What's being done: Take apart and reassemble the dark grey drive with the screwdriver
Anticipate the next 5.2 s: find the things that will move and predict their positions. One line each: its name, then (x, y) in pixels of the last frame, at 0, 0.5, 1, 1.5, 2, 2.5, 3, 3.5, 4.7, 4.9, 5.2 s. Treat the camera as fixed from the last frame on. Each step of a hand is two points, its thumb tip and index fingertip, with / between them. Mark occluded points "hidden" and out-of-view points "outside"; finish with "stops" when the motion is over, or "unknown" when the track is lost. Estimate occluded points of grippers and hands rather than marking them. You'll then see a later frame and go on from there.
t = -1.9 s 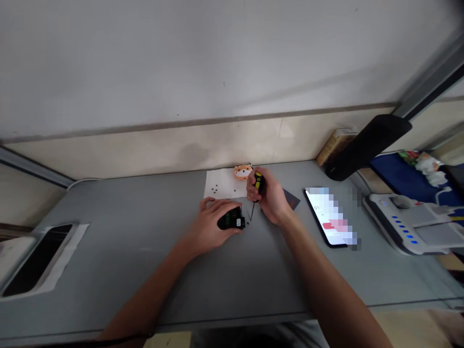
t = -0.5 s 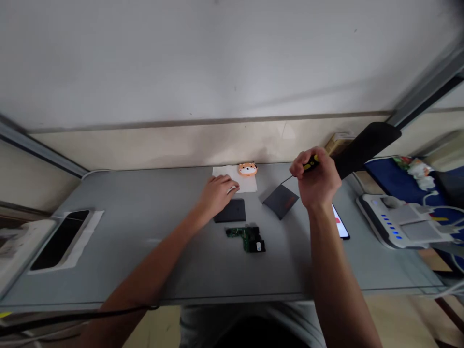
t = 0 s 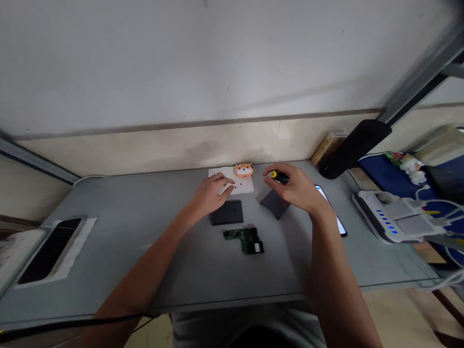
black and yellow screwdriver: (276, 177) (277, 193) (259, 195) (258, 193) (261, 192) stops
dark grey drive cover: (275, 203) (267, 204) (251, 205) (252, 205) (255, 205) stops
left hand: (232, 186)/(234, 186) (209, 203)/(212, 208) (210, 202)/(214, 207) (210, 203)/(216, 207) (217, 204)/(223, 201) (250, 247)/(252, 230) (204, 196)/(211, 199) (214, 203)/(215, 211) stops
right hand: (266, 179)/(261, 180) (271, 203)/(263, 187) (251, 206)/(246, 197) (250, 206)/(247, 196) (252, 205)/(250, 195) (253, 203)/(250, 194) (252, 202)/(250, 195) (254, 199)/(250, 194) stops

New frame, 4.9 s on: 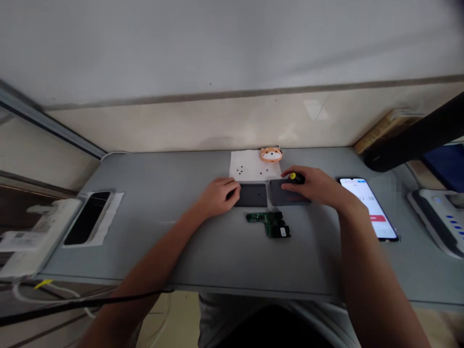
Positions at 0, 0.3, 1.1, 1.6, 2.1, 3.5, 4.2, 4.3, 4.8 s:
black and yellow screwdriver: (295, 177) (295, 179) (293, 178) (292, 179) (293, 178) (283, 211) (267, 198) (267, 199) (311, 193)
green circuit board: (272, 223) (272, 223) (272, 223) (272, 223) (272, 223) (261, 195) (252, 192) stops
left hand: (236, 190)/(238, 197) (237, 190)/(238, 197) (236, 189)/(237, 196) (237, 189)/(238, 195) (236, 190)/(238, 196) (230, 188)/(233, 188) (230, 189)/(234, 191) (230, 190)/(233, 191) (227, 184)/(231, 187)
right hand: (282, 185)/(280, 181) (283, 187)/(281, 181) (281, 186)/(282, 184) (281, 185)/(281, 183) (283, 184)/(281, 181) (269, 211)/(266, 198) (258, 203)/(256, 193) (258, 202)/(257, 193) (294, 174)/(285, 185)

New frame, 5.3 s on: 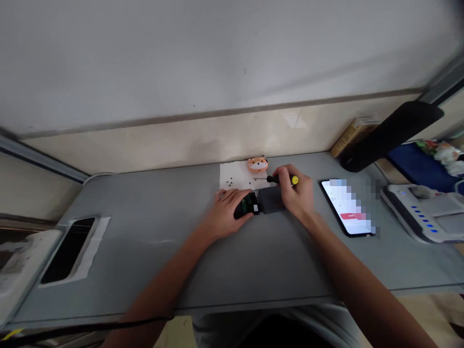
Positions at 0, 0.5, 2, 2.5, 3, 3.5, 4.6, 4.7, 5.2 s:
black and yellow screwdriver: (276, 179) (277, 180) (277, 185) (276, 185) (272, 183) (270, 186) (259, 180) (254, 179) (259, 175)
left hand: (250, 212)/(251, 193) (249, 212)/(250, 194) (240, 198)/(241, 199) (239, 199)/(241, 199) (243, 202)/(244, 204) (250, 213)/(251, 193) (250, 212)/(248, 203) stops
right hand: (279, 167)/(273, 179) (284, 165)/(273, 180) (285, 162)/(275, 183) (285, 162)/(275, 182) (275, 172)/(273, 174) (269, 178)/(269, 179) (246, 181)/(252, 179) (241, 182)/(249, 181) (248, 178)/(251, 180)

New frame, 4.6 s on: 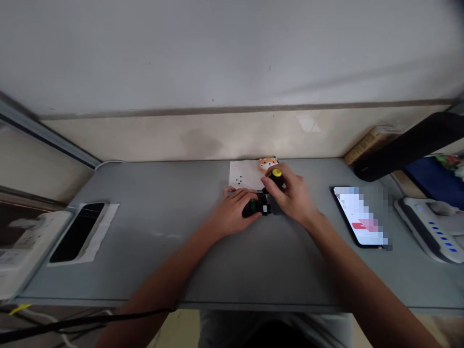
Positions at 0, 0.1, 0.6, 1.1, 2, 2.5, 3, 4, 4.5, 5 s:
black and yellow screwdriver: (274, 180) (269, 178) (274, 175) (282, 177) (277, 178) (279, 177) (284, 177) (285, 181) (289, 181) (282, 181)
right hand: (261, 179)/(265, 179) (256, 180)/(262, 181) (264, 176)/(265, 179) (273, 168)/(274, 174) (290, 156)/(280, 168) (290, 155)/(278, 169) (297, 150)/(283, 167) (292, 161)/(285, 173) (281, 164)/(290, 176) (284, 165)/(289, 174)

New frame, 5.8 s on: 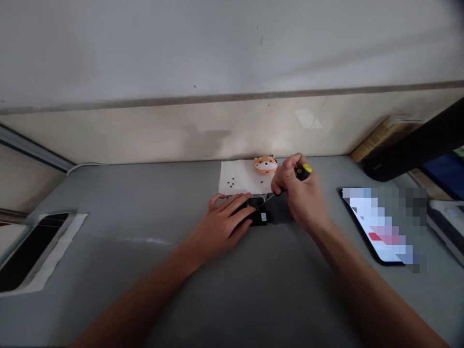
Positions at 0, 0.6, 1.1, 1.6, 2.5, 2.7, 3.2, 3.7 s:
black and yellow screwdriver: (289, 181) (289, 166) (278, 175) (279, 177) (269, 181) stops
dark grey drive body: (253, 218) (254, 220) (241, 218) (241, 218) (242, 216) (243, 217) (243, 218) (242, 221)
tiny black screw: (262, 181) (262, 181) (242, 197) (240, 199) hidden hidden hidden hidden
left hand: (249, 219)/(255, 213) (246, 217)/(255, 213) (237, 202)/(241, 198) (234, 200)/(238, 202) (223, 198)/(232, 200) (226, 199)/(234, 202) stops
right hand: (289, 154)/(287, 173) (299, 152)/(289, 165) (300, 146)/(281, 170) (305, 146)/(281, 170) (276, 165)/(266, 174) (275, 166)/(266, 175) (280, 164)/(268, 174) (281, 163)/(269, 174)

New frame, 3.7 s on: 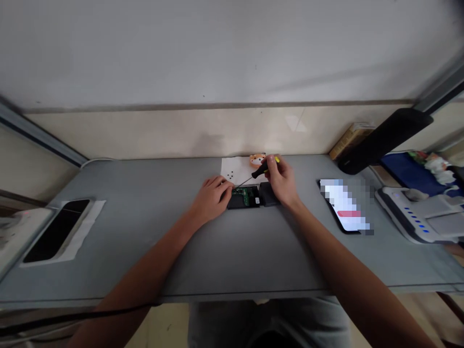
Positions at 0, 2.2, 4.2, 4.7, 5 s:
right hand: (269, 154)/(261, 165) (266, 154)/(262, 168) (266, 154)/(262, 168) (259, 159)/(256, 169) (252, 159)/(251, 167)

